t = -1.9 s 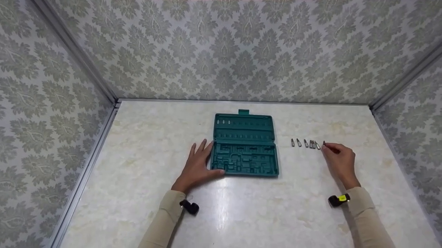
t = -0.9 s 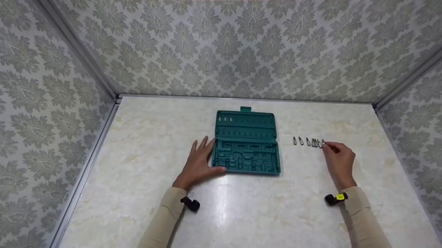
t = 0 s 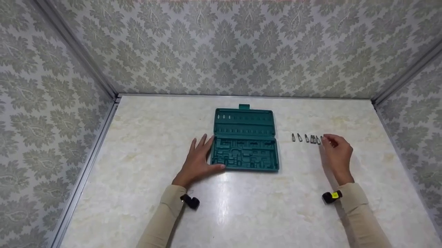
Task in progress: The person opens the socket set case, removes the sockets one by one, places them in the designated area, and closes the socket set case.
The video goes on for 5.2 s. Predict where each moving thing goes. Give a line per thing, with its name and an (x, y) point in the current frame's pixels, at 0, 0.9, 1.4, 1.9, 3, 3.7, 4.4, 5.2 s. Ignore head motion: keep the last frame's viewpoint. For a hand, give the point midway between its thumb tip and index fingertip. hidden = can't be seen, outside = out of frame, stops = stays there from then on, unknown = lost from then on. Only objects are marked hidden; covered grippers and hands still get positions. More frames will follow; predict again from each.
small silver bit socket: (229, 117) (229, 117) (229, 117) (229, 117) (229, 117) (230, 115) (260, 109) (300, 125)
right hand: (318, 135) (275, 132) (254, 128) (238, 124) (225, 115) (226, 113) (255, 109) (293, 125)

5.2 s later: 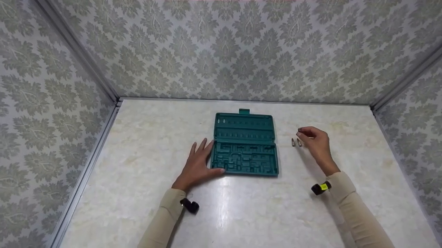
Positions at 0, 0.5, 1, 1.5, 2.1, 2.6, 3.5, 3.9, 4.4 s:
small silver bit socket: (299, 130) (324, 135) (331, 141) (326, 144) (321, 145) stops
right hand: (293, 130) (317, 135) (325, 140) (321, 143) (317, 142) (317, 142) (321, 135) (299, 134) (273, 130)

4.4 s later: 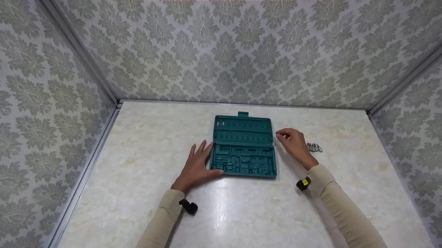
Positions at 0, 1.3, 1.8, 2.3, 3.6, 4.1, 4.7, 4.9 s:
small silver bit socket: (223, 124) (223, 124) (223, 124) (224, 123) (247, 120) (261, 125) (286, 135) (296, 135)
right hand: (272, 132) (224, 124) (219, 122) (220, 122) (243, 122) (257, 127) (282, 135) (291, 135)

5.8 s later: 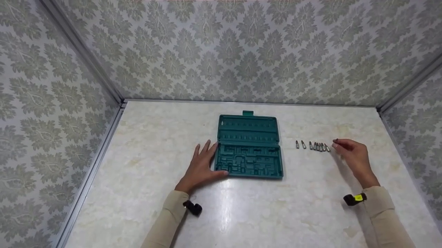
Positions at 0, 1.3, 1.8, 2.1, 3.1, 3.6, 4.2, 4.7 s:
right hand: (329, 141) (326, 146) (328, 140) (316, 136) (261, 128) (241, 126) (229, 124) (222, 121)

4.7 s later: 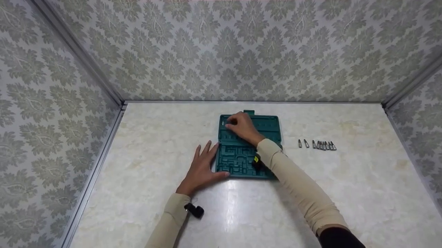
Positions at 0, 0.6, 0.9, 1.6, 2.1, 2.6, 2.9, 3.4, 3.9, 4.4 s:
small silver bit socket: (223, 123) (223, 123) (224, 123) (223, 117) (241, 114) (258, 120) (269, 125) (287, 128) (299, 131) (310, 135)
right hand: (223, 122) (220, 122) (220, 121) (219, 117) (235, 115) (253, 121) (264, 125) (281, 129) (293, 132) (304, 135)

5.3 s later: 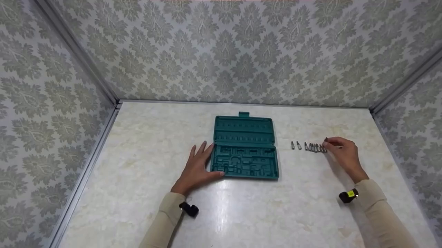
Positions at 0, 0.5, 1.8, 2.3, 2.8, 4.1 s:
small silver bit socket: (326, 141) (331, 145) (328, 149) (328, 150) hidden hidden
right hand: (319, 140) (325, 145) (324, 146) (322, 141) (307, 140) (283, 131)

